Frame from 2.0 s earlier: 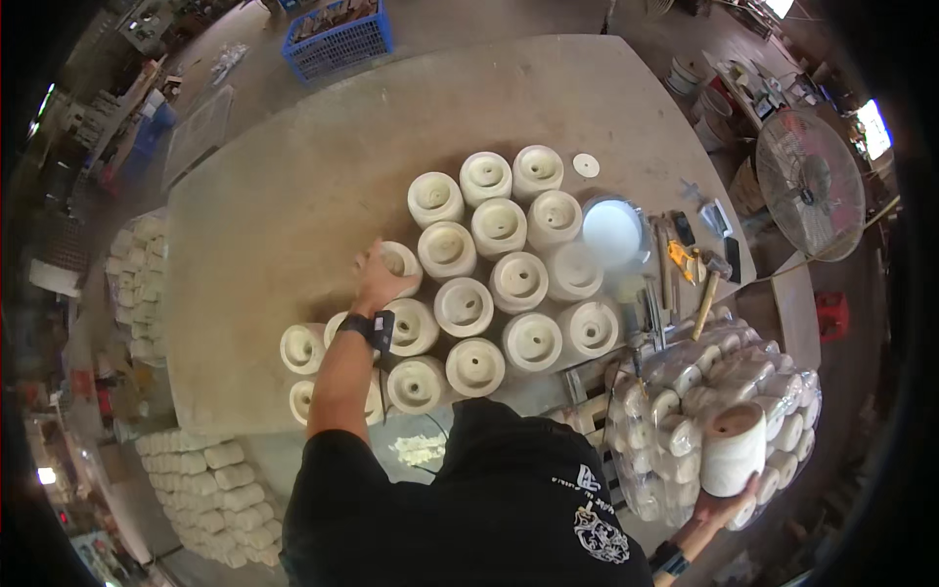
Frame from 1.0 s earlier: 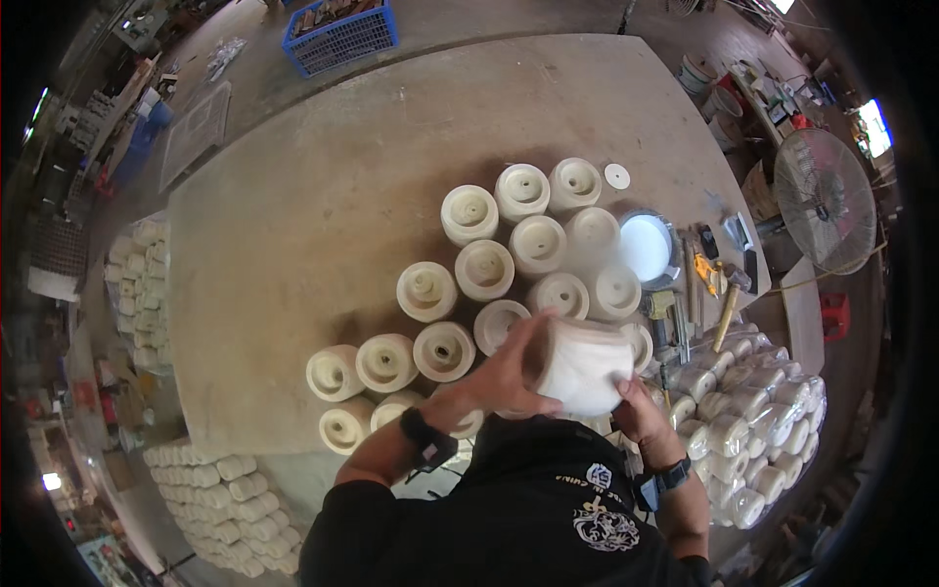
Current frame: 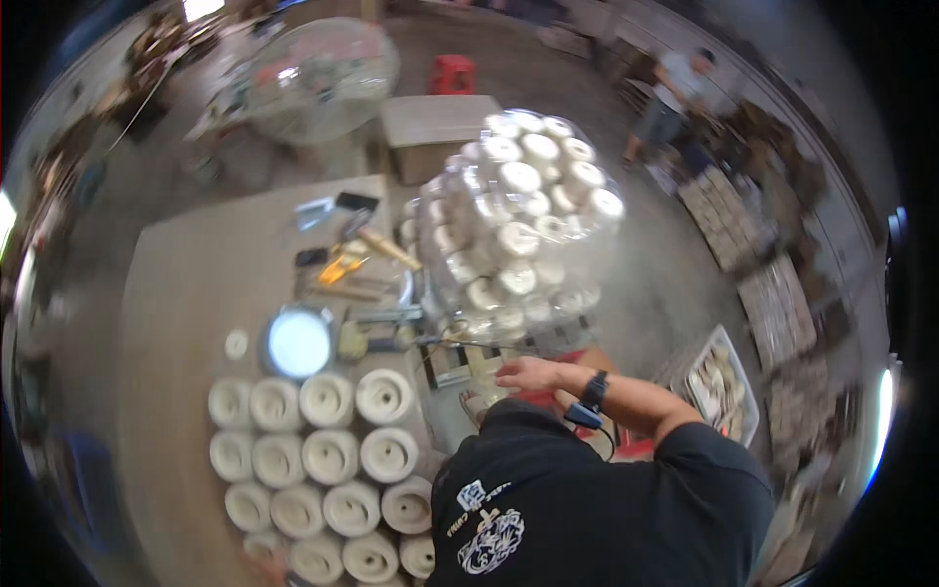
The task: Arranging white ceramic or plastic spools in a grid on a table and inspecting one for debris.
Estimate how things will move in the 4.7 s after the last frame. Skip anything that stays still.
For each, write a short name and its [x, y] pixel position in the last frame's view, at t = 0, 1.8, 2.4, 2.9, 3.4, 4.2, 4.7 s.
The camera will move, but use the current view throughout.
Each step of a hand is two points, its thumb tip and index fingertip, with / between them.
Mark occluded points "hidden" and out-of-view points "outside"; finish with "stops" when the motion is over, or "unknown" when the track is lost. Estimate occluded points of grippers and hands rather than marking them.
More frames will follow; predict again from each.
white ceramic spool: hidden [565, 233] [474, 327] [441, 363] [385, 443] outside outside
white ceramic spool: hidden [609, 158] [598, 179] [581, 190] [573, 191] [455, 392] [424, 429]
left hand: [274, 534]/[242, 534] [569, 262]/[501, 243] [435, 352]/[445, 332] [439, 391]/[392, 393] [395, 441]/[328, 486] [344, 573]/[298, 583] [342, 557]/[291, 569]
right hand: [498, 385]/[498, 377] [583, 252]/[553, 214] [592, 191]/[605, 173] [578, 188]/[593, 169] [601, 177]/[580, 185] [478, 339]/[454, 348] [439, 372]/[423, 380]

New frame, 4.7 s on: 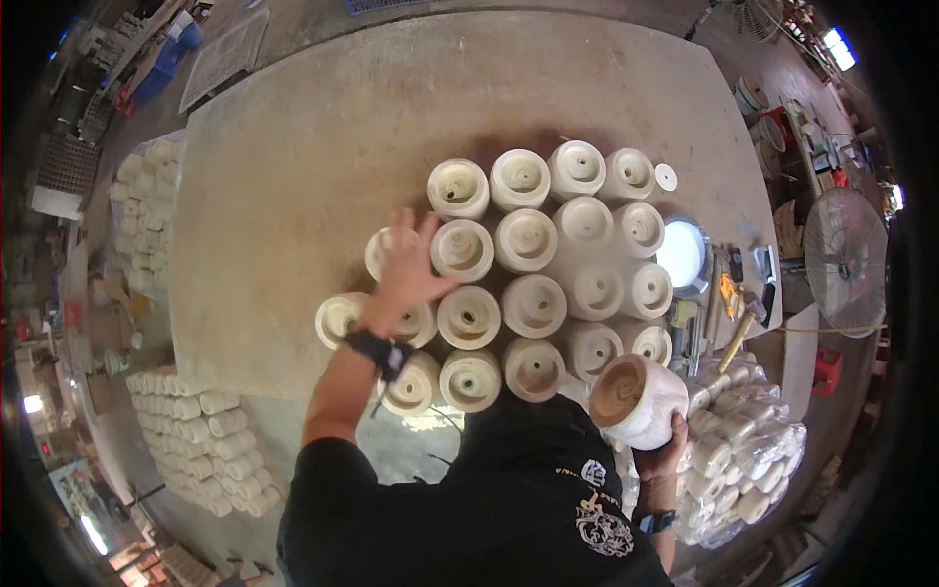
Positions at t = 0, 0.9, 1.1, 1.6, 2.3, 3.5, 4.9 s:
white ceramic spool: [638, 401] [380, 181] [402, 190] [392, 192] hidden hidden [393, 194]
white ceramic spool: [757, 462] [757, 462] [757, 462] [757, 462] [758, 459] [735, 481] [382, 386]
left hand: [455, 280]/[433, 216] [398, 207]/[354, 156] [406, 213]/[382, 159] [392, 186]/[384, 155] [585, 346]/[591, 313] [707, 496]/[719, 439] [407, 392]/[315, 382]
right hand: [683, 414]/[661, 389] [639, 416]/[634, 402] [636, 436]/[629, 426] [615, 440]/[612, 433] [733, 469]/[755, 478] [725, 496]/[735, 464] [783, 488]/[783, 483]

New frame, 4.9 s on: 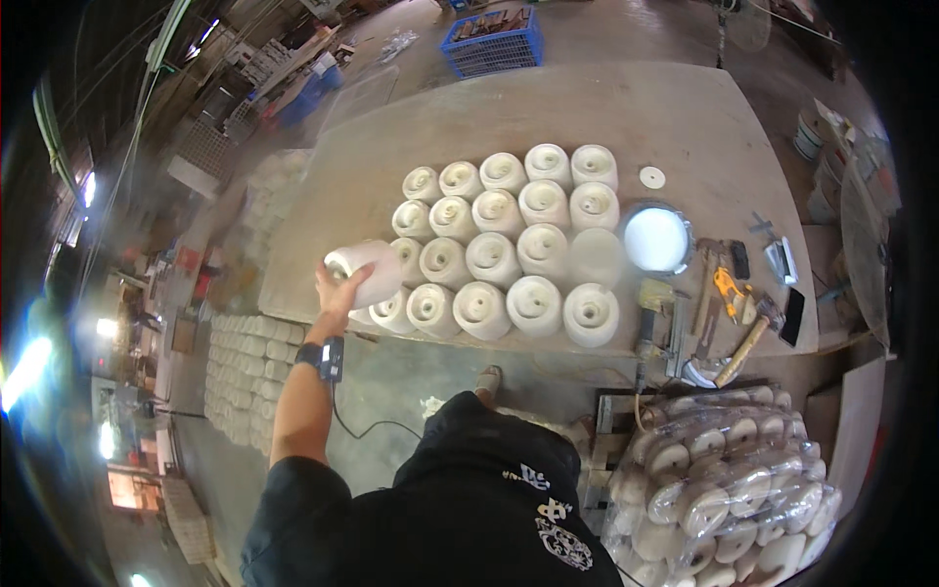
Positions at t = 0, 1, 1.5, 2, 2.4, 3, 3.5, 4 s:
white ceramic spool: [364, 273] [389, 224] [381, 220] stops
white ceramic spool: [779, 559] [539, 370] [477, 298] [390, 171] [396, 185] hidden hidden hidden
left hand: [370, 268]/[327, 259] [404, 238]/[386, 202] [428, 307]/[449, 232] [408, 202]/[385, 164] [411, 198]/[398, 173] [421, 181]/[414, 156] [471, 285]/[487, 272] [489, 366]/[494, 362]

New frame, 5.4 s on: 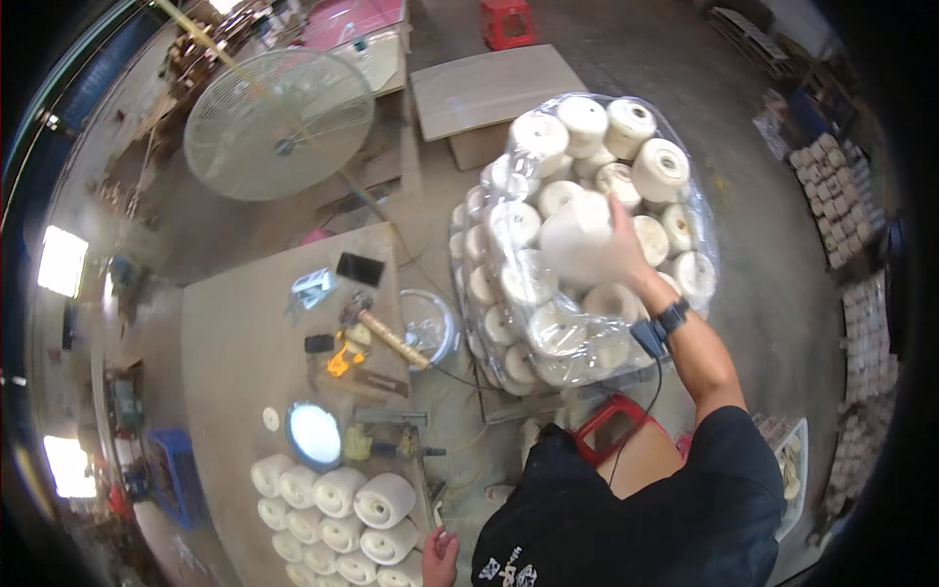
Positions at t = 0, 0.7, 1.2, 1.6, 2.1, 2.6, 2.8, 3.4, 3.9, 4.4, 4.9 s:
white ceramic spool: [581, 238] [469, 480] [461, 562] outside [488, 563] outside outside outside outside outside outside
white ceramic spool: hidden hidden hidden hidden [616, 185] [465, 555] outside outside outside outside outside
left hand: [450, 540]/[438, 528] [452, 511]/[442, 484] [462, 566]/[441, 577] outside [492, 561]/[474, 577] outside outside outside outside outside outside
right hand: [576, 252]/[610, 196] [560, 313]/[560, 265] unknown

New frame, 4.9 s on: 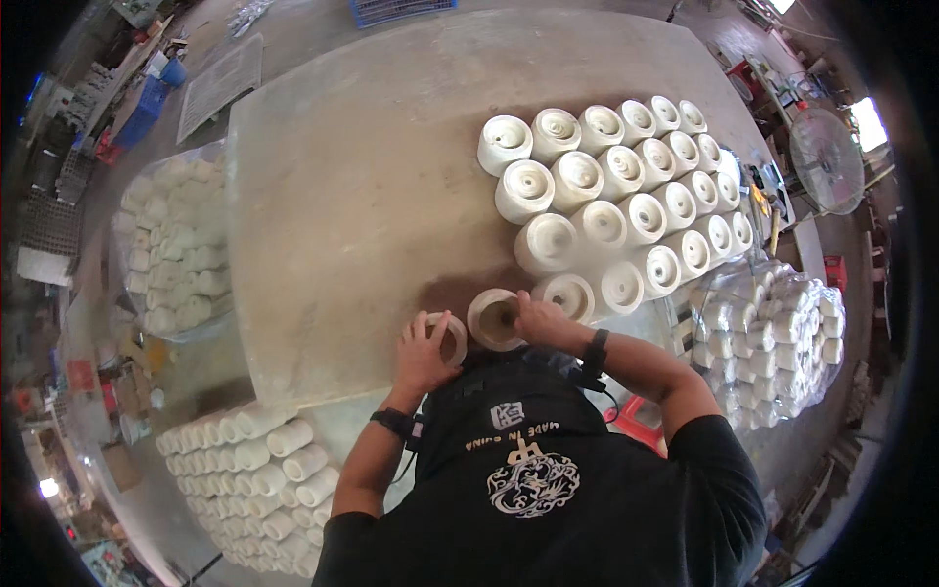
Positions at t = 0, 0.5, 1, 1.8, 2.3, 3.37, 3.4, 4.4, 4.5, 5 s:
white ceramic spool: [443, 339] [453, 340] [468, 335] hidden hidden hidden hidden hidden hidden hidden
white ceramic spool: hidden hidden hidden [789, 355] [789, 355] [766, 358] [767, 358] [809, 336] [803, 324] [765, 308]
left hand: [457, 368]/[446, 312] [466, 372]/[462, 316] [468, 362]/[459, 307] [647, 366]/[655, 352] [720, 339]/[722, 333] [725, 321]/[721, 310] [726, 321]/[722, 311] [769, 310]/[757, 291] [795, 307]/[772, 289] [775, 319]/[757, 275]
right hand: [517, 322]/[524, 303] [526, 335]/[525, 295] [584, 379]/[585, 355] [646, 413]/[643, 408] [714, 398]/[712, 396] [763, 358]/[776, 358] [763, 357]/[777, 359] [813, 348]/[816, 345] [811, 339]/[806, 326] [787, 343]/[802, 343]

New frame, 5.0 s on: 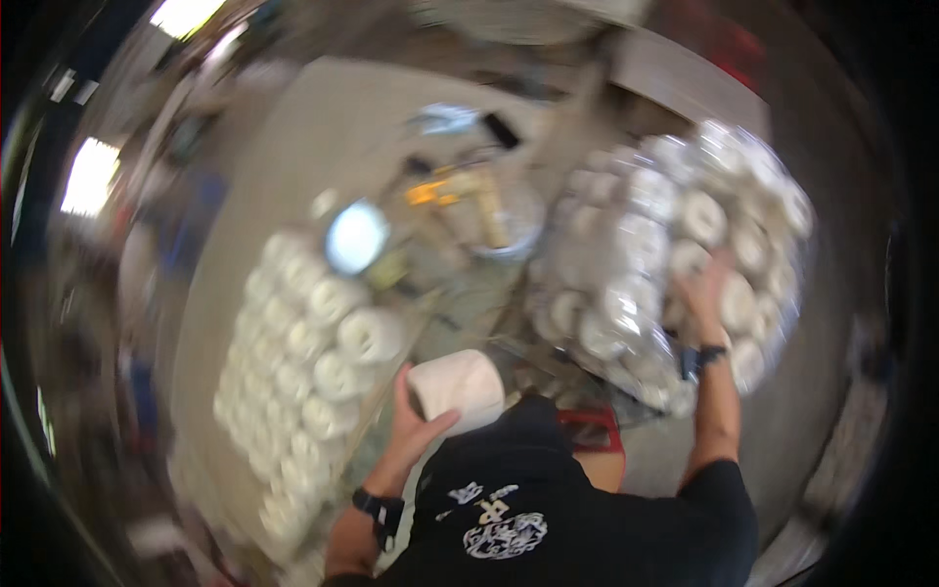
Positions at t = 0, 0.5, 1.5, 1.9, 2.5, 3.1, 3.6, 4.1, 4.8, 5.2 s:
white ceramic spool: [456, 392] [403, 442] [249, 483] [273, 477] [267, 477] [267, 477] [267, 477] hidden hidden hidden
white ceramic spool: [690, 264] [697, 243] [491, 323] [387, 365] [264, 443] [216, 453] [244, 448] hidden hidden hidden
white ceramic spool: hidden hidden hidden hidden hidden hidden hidden hidden [697, 345] [707, 320]
left hand: [457, 414]/[409, 367] [409, 449]/[365, 444] [254, 474]/[232, 490] [276, 464]/[259, 475] [298, 462]/[262, 432] [242, 452]/[210, 449] [260, 449]/[252, 443] [225, 409]/[235, 398] [410, 390]/[426, 391] [509, 380]/[509, 368]
right hand: [679, 277]/[711, 250] [685, 253]/[713, 224] [517, 320]/[525, 303] [385, 369]/[415, 340] [262, 440]/[280, 405] [334, 379]/[351, 359] [533, 395]/[543, 386] [595, 380]/[621, 371] [687, 352]/[725, 332] [703, 334]/[750, 330]

